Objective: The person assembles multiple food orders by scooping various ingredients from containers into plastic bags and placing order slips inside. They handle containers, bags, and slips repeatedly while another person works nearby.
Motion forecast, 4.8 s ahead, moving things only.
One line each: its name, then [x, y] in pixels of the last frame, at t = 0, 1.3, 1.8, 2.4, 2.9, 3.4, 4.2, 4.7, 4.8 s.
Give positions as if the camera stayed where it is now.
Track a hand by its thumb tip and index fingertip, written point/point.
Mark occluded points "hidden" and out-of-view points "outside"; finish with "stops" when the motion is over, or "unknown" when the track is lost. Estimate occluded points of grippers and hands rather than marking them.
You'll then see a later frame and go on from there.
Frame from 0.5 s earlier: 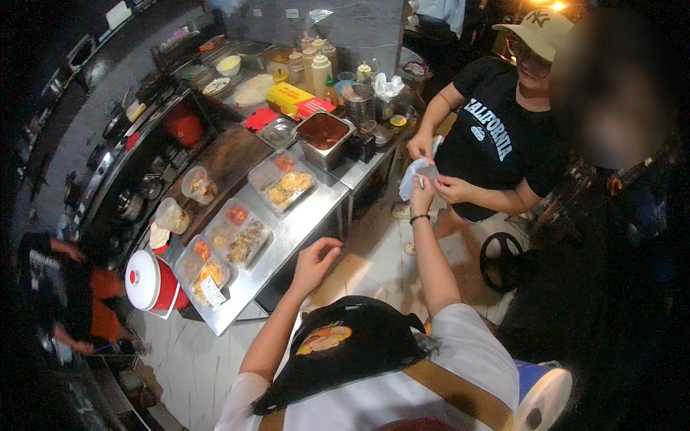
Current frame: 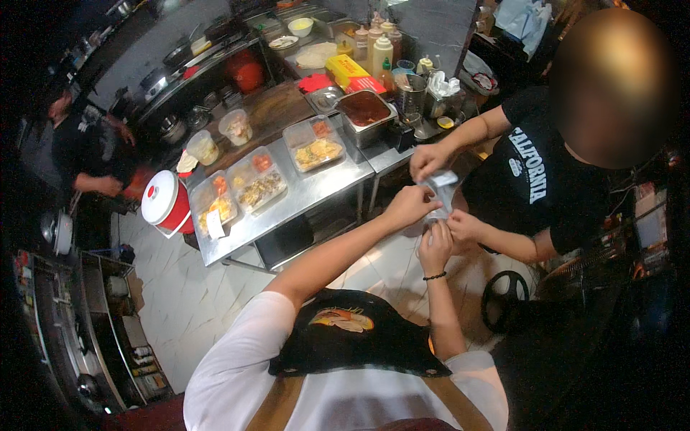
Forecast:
white plastic bag: [440, 194] [320, 249] [280, 298] [205, 249] [176, 265] [169, 252] [143, 227] stops
white printed order slip: [215, 224] [215, 224] [215, 224] [215, 224] [233, 224] [220, 212] [167, 245] [161, 242] [160, 242]
left hand: [438, 206]/[429, 199] [288, 273]/[288, 267] [223, 287]/[227, 278] [207, 271]/[197, 253] [168, 264]/[175, 267] [158, 255]/[164, 261] [133, 222]/[146, 219] [144, 235]/[147, 223] [142, 235]/[146, 223]
right hand: [428, 227]/[432, 228] [390, 237]/[386, 231] [348, 297]/[328, 288] [231, 230]/[227, 235] [234, 229]/[239, 232] [219, 215]/[223, 216] [164, 242]/[169, 243] stops

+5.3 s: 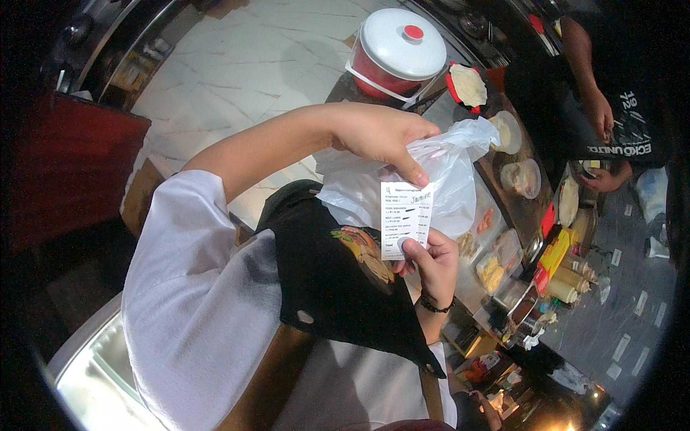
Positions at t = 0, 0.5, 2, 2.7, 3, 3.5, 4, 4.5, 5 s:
white plastic bag: [437, 183] [445, 197] [365, 177] [354, 196] [367, 204] [397, 201] [426, 191] [413, 189] [448, 191]
clear meal box with egg and rice: [435, 177] [435, 177] [435, 177] [435, 177] [422, 168] [478, 189] [414, 226] [403, 189] [422, 197]
left hand: [422, 192]/[433, 166] [429, 190]/[445, 168] [309, 154]/[317, 135] [297, 190]/[317, 158] [313, 190]/[335, 164] [343, 186]/[362, 155] [370, 188]/[385, 156] [360, 169]/[368, 133] [396, 173]/[405, 162]
right hand: [405, 241]/[398, 234] [475, 247]/[490, 232] [390, 221]/[412, 205] [435, 181]/[459, 178] [436, 176]/[456, 171] [499, 208]/[498, 215] [447, 221]/[447, 212] [417, 212]/[417, 206] [383, 180]/[387, 164]

